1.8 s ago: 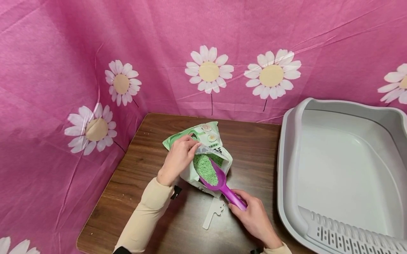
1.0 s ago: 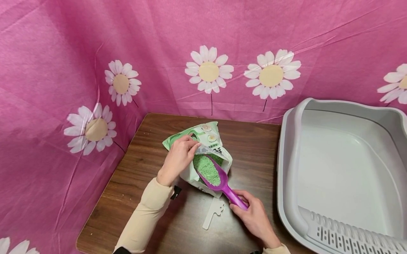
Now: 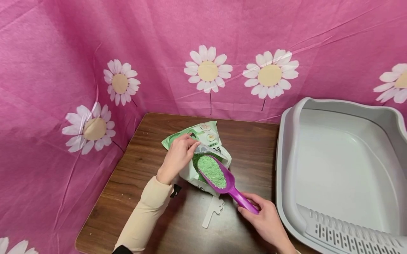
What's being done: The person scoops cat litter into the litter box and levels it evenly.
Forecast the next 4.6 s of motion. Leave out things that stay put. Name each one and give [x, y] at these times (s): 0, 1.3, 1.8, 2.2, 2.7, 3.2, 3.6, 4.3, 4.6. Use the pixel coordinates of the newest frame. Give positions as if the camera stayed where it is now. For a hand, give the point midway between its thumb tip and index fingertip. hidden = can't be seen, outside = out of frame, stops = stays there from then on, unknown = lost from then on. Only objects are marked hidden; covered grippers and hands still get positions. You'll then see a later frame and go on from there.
purple plastic scoop: [225, 183] [233, 186] [241, 185] [250, 183] [263, 178] [281, 174] [298, 172] [329, 164] [349, 158]
right hand: [243, 205] [254, 209] [264, 210] [274, 208] [287, 206] [306, 203] [322, 203] [350, 195] [372, 187]

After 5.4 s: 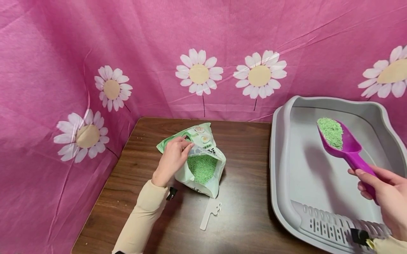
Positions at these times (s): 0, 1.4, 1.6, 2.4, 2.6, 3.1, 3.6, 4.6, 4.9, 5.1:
purple plastic scoop: [347, 150] [335, 155] [334, 155] [333, 155] [333, 153] [336, 151] [343, 146] [336, 132] [318, 136] [310, 140]
right hand: [364, 169] [354, 168] [353, 168] [351, 167] [352, 166] [359, 165] [365, 162] [369, 156] [359, 163] [352, 167]

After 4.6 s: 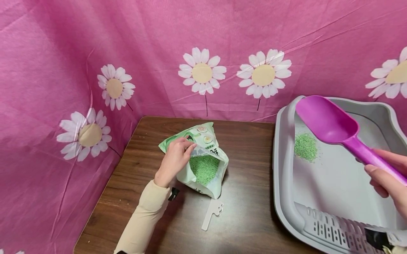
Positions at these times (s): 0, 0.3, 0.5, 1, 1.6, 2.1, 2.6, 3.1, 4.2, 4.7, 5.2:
purple plastic scoop: [342, 134] [324, 138] [315, 142] [277, 160] [245, 186] [233, 189] [226, 190] [222, 189] [210, 180] [210, 179] [212, 181]
right hand: [377, 159] [366, 166] [359, 171] [318, 185] [277, 204] [257, 204] [246, 202] [241, 202] [224, 194] [223, 192] [226, 195]

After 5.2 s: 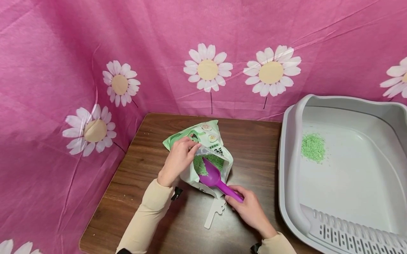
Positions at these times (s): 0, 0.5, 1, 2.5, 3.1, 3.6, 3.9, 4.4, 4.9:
purple plastic scoop: [216, 181] [217, 181] [217, 182] [223, 183] [224, 183] [231, 185] [235, 185] [247, 183] [273, 175]
right hand: [230, 195] [231, 199] [231, 200] [243, 203] [243, 203] [251, 207] [257, 208] [273, 208] [301, 206]

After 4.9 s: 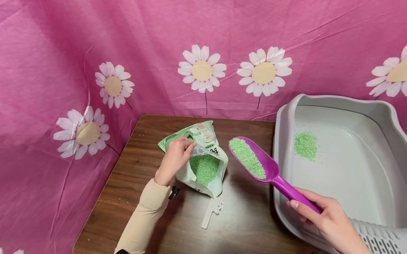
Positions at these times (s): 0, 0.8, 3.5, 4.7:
purple plastic scoop: [268, 172] [316, 156] hidden [377, 168]
right hand: [295, 202] [344, 192] unknown

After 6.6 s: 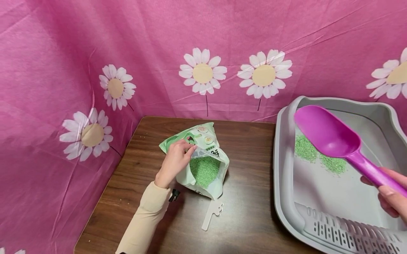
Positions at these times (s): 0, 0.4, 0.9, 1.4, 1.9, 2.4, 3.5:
purple plastic scoop: [344, 147] [302, 164] [259, 185] [233, 191] [221, 188] [218, 187] [209, 182]
right hand: [382, 179] [353, 193] [299, 208] [257, 206] [242, 199] [236, 199] [224, 195]

